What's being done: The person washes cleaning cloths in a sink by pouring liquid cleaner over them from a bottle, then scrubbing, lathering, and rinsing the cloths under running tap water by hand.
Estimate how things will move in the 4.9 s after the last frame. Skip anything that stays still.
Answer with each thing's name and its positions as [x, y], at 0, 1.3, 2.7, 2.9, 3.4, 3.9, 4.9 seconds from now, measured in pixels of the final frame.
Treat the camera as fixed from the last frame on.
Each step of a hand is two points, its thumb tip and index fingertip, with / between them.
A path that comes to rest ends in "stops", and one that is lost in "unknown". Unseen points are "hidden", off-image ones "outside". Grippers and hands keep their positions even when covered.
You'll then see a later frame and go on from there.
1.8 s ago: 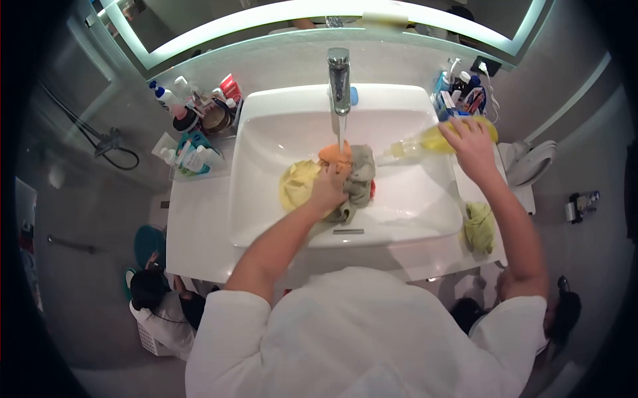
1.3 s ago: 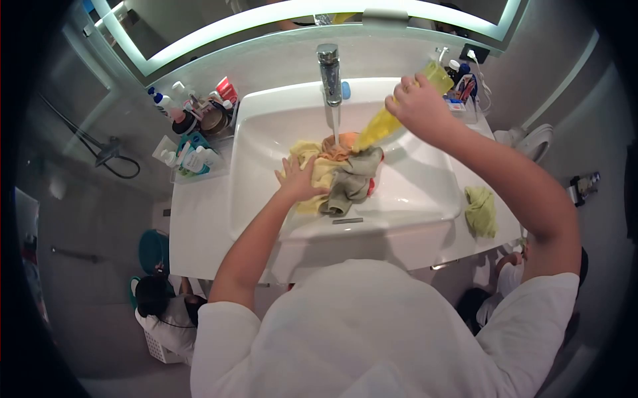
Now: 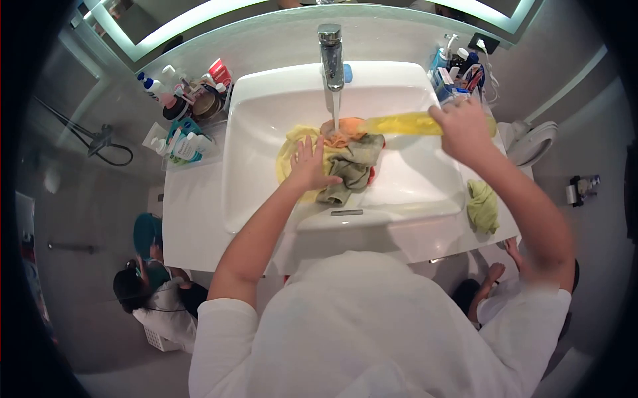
bottle of yellow liquid cleaner: [431, 123] [412, 136] [370, 97] [389, 100] [405, 117] [498, 132] [490, 145]
red cloth: [371, 175] [371, 175] [312, 169] [317, 158] [310, 145] [328, 138] [329, 157]
gray-green cloth: [352, 167] [345, 171] [300, 177] stops
left hand: [339, 181]/[321, 136] [352, 147]/[346, 146] [316, 163]/[303, 136] [311, 162]/[311, 151] [315, 177]/[310, 145] [353, 169]/[345, 129] [316, 117]/[315, 118]
right hand: [450, 127]/[441, 115] [439, 145]/[431, 121] [399, 91]/[374, 79] [401, 98]/[391, 89] [422, 130]/[416, 110] [485, 137]/[500, 132] [339, 130]/[344, 129]

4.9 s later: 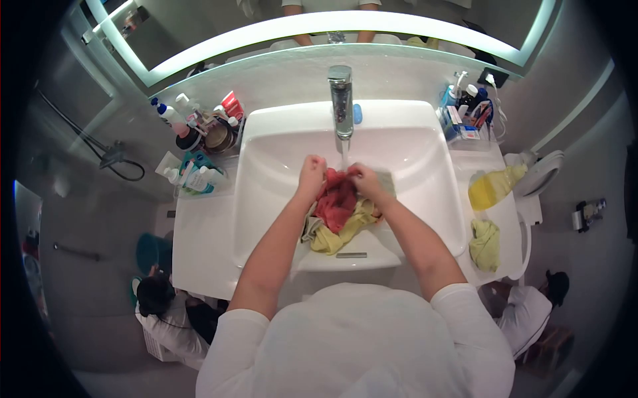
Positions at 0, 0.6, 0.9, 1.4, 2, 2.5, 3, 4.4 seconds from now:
red cloth: [337, 199] [348, 212] [359, 186] [365, 203] [367, 199] [368, 200] [357, 210] [345, 188]
left hand: [325, 160]/[324, 159] [340, 180]/[348, 186] [357, 196]/[352, 174] [347, 183]/[351, 187] [366, 198]/[355, 191] [366, 175]/[360, 179] [320, 164]/[332, 170] [315, 182]/[321, 179]
right hand: [348, 172]/[352, 171] [343, 157]/[346, 161] [368, 133]/[365, 150] [381, 183]/[378, 178] [369, 159]/[378, 160] [378, 203]/[383, 186] [386, 209]/[394, 163] [356, 188]/[351, 165]

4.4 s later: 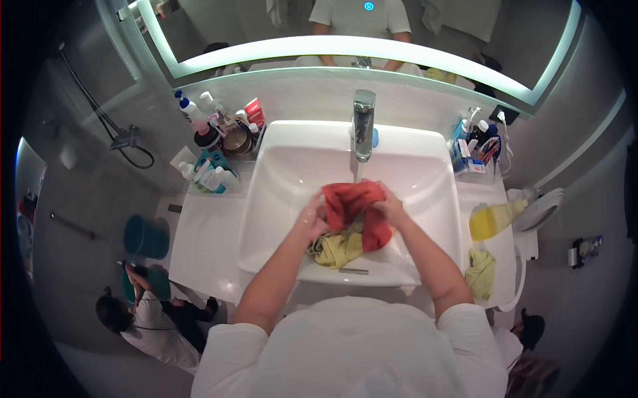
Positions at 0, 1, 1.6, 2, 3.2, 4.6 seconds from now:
red cloth: [356, 207] [344, 198] [342, 221] [368, 205] [352, 214] [360, 231]
left hand: [329, 197]/[335, 196] [323, 176]/[333, 163] [341, 199]/[356, 204] [342, 189]/[350, 190] [335, 201]/[342, 190] [373, 222]/[367, 225]
right hand: [367, 208]/[363, 186] [370, 219]/[372, 193] [333, 229]/[343, 219] [392, 184]/[403, 172] [373, 204]/[378, 188] [350, 213]/[357, 216]

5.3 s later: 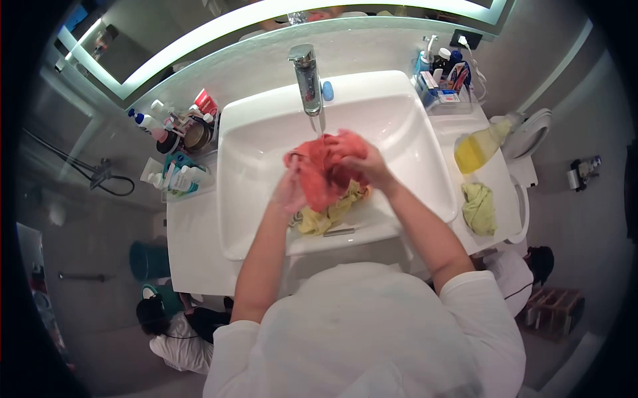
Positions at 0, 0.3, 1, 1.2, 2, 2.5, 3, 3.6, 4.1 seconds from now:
red cloth: [325, 167] [316, 182] [306, 169] [312, 165] [302, 166] [308, 176] [316, 179] [321, 166] [328, 174]
left hand: [300, 158]/[317, 155] [328, 163]/[335, 170] [254, 138]/[278, 137] [282, 147]/[306, 150] [266, 139]/[285, 133] [302, 155]/[321, 157] [296, 160]/[301, 157] [303, 155]/[312, 154] [312, 155]/[318, 162]
right hand: [345, 160]/[339, 136] [308, 184]/[311, 173] [340, 160]/[338, 147] [335, 140]/[325, 133] [335, 177]/[325, 152] [289, 198]/[287, 184] [334, 194]/[322, 160] [326, 144]/[318, 145] [321, 127]/[324, 127]

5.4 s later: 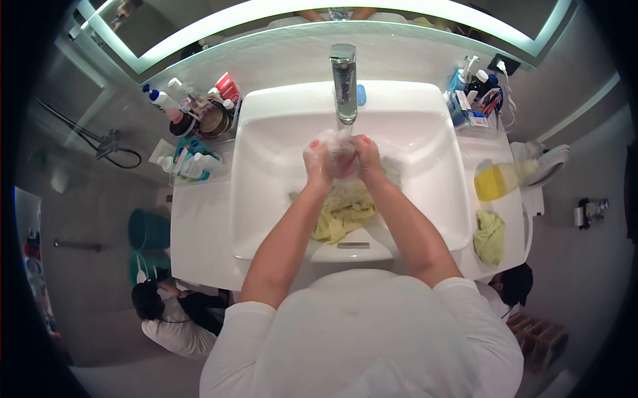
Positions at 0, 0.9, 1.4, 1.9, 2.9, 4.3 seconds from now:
red cloth: [343, 159] [349, 190] [382, 216] [434, 224] [463, 226] [500, 233]
yellow cloth: [342, 216] [342, 216] [342, 216] [352, 221] [338, 206] [365, 213]
left hand: [326, 140]/[330, 141] [336, 173]/[344, 171] [397, 217]/[395, 204] [358, 210]/[364, 192] [347, 192]/[345, 186] [356, 178]/[358, 171]
right hand: [349, 138]/[348, 139] [360, 189]/[353, 173] [374, 198]/[372, 200] [430, 201]/[438, 189] [453, 236]/[479, 217] [518, 244]/[522, 237]

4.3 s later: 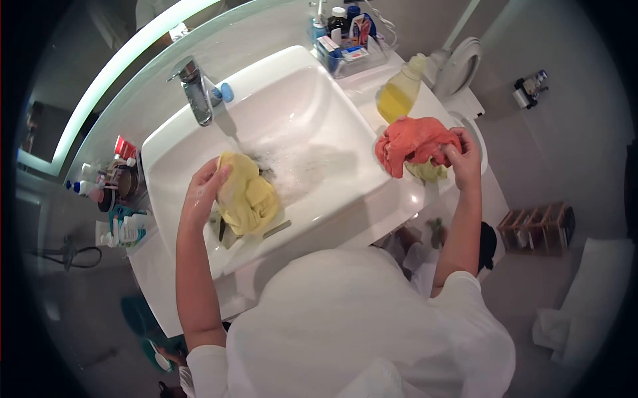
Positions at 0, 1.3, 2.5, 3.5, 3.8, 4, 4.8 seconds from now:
red cloth: [415, 143] [358, 156] stops
yellow cloth: [246, 195] [230, 197] [209, 164] [218, 176] [206, 199] [221, 199] [233, 172]
left hand: [228, 167]/[233, 161] [233, 152]/[241, 154] [166, 159]/[187, 152] [191, 184]/[201, 189] [200, 183]/[215, 174] [221, 182]/[234, 177] [202, 170]/[219, 164]
right hand: [445, 145]/[445, 136] [274, 212]/[263, 150] [247, 154]/[239, 141] [266, 168]/[262, 146] [194, 227]/[192, 213] [207, 209]/[208, 200] [251, 127]/[246, 125]

